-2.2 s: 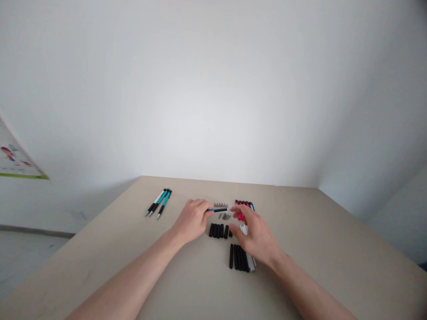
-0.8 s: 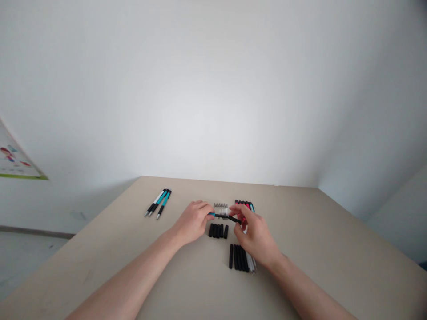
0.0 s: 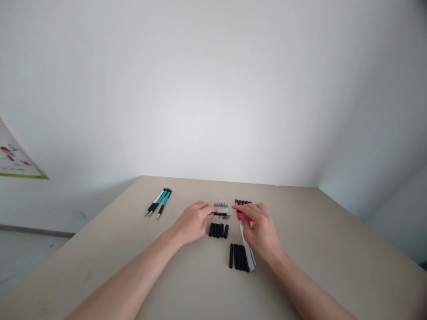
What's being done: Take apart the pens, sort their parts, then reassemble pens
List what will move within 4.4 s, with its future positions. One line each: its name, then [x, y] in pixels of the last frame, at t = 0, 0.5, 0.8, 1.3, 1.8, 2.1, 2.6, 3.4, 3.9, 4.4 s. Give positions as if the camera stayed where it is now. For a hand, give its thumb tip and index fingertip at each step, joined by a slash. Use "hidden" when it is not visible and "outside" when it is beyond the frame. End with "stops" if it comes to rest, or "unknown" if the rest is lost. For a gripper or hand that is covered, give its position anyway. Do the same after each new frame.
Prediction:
black rubber grip sleeve: [239, 212] [235, 212] [234, 213] [227, 215] [225, 218] [223, 219] [222, 222] [219, 217] [218, 215] [215, 207]
left hand: [211, 214]/[217, 216] [212, 214]/[219, 215] [212, 213]/[220, 215] [214, 216]/[221, 215] [213, 219]/[221, 218] [213, 221]/[222, 218] [216, 223]/[224, 220] [215, 217]/[214, 224] [212, 215]/[213, 222] [211, 209]/[208, 217]
right hand: [244, 214]/[233, 209] [241, 210]/[242, 213] [240, 211]/[241, 214] [234, 213]/[235, 217] [229, 220]/[229, 220] [231, 221]/[227, 224] [230, 222]/[228, 232] [242, 221]/[231, 217] [237, 220]/[226, 213] [231, 219]/[226, 206]

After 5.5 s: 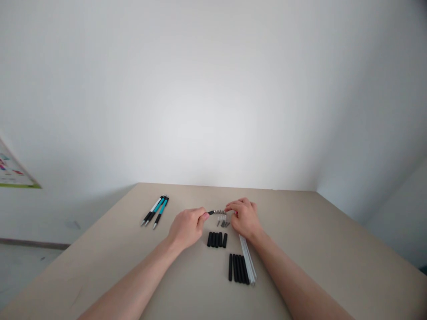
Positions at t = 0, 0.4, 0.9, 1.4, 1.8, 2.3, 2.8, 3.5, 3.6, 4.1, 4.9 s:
black rubber grip sleeve: [211, 212] [210, 212] [211, 214] [213, 216] [213, 218] [214, 220] [215, 221] [215, 218] stops
silver cone pen tip: [225, 212] [225, 212] [227, 206] [218, 214] [216, 218] hidden hidden hidden hidden hidden hidden
left hand: [205, 214]/[204, 223] [206, 214]/[204, 223] [206, 215]/[203, 225] [207, 218]/[204, 227] [208, 219]/[206, 228] [209, 220]/[207, 228] [211, 221]/[211, 228] [206, 220]/[210, 222] [206, 219]/[209, 221] [205, 220]/[207, 231] [208, 220]/[214, 223]
right hand: [238, 216]/[225, 213] [235, 217]/[224, 215] [230, 208]/[225, 207] [221, 214]/[216, 214] [218, 218]/[214, 218] [219, 217]/[219, 226] [218, 216]/[222, 230] [222, 211]/[228, 227] [222, 211]/[229, 227] [220, 213]/[224, 225] [222, 213]/[229, 227]

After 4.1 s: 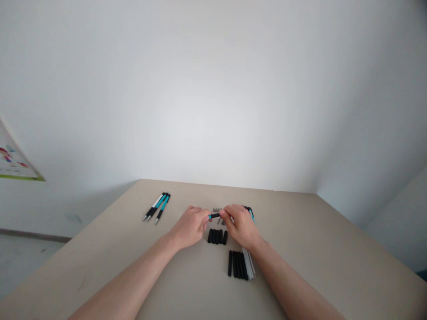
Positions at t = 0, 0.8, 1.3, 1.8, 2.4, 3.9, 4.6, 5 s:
teal click pen body: [209, 217] [211, 217] [209, 217] [208, 217] [208, 215] [206, 220] [181, 200] [178, 203]
black rubber grip sleeve: [216, 215] [217, 215] [217, 216] [217, 216] [217, 214] [206, 233] hidden hidden
left hand: [207, 217]/[208, 228] [210, 217]/[215, 221] [210, 218]/[212, 222] [209, 218]/[209, 221] [210, 217]/[208, 216] [210, 209]/[206, 191] [182, 202]/[183, 205] [176, 206]/[175, 207]
right hand: [222, 211]/[225, 223] [223, 210]/[230, 224] [223, 211]/[230, 226] [223, 211]/[230, 225] [223, 210]/[229, 225] [207, 234]/[205, 254] [216, 218]/[221, 231] [217, 219]/[222, 232]

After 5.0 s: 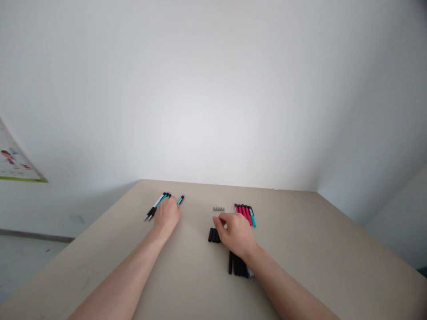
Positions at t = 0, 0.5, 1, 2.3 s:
teal click pen body: [179, 203] [172, 201] [172, 200] [168, 208]
left hand: [176, 206]/[176, 206] [168, 204]/[167, 205] [170, 203]/[166, 203] [194, 209]/[191, 193]

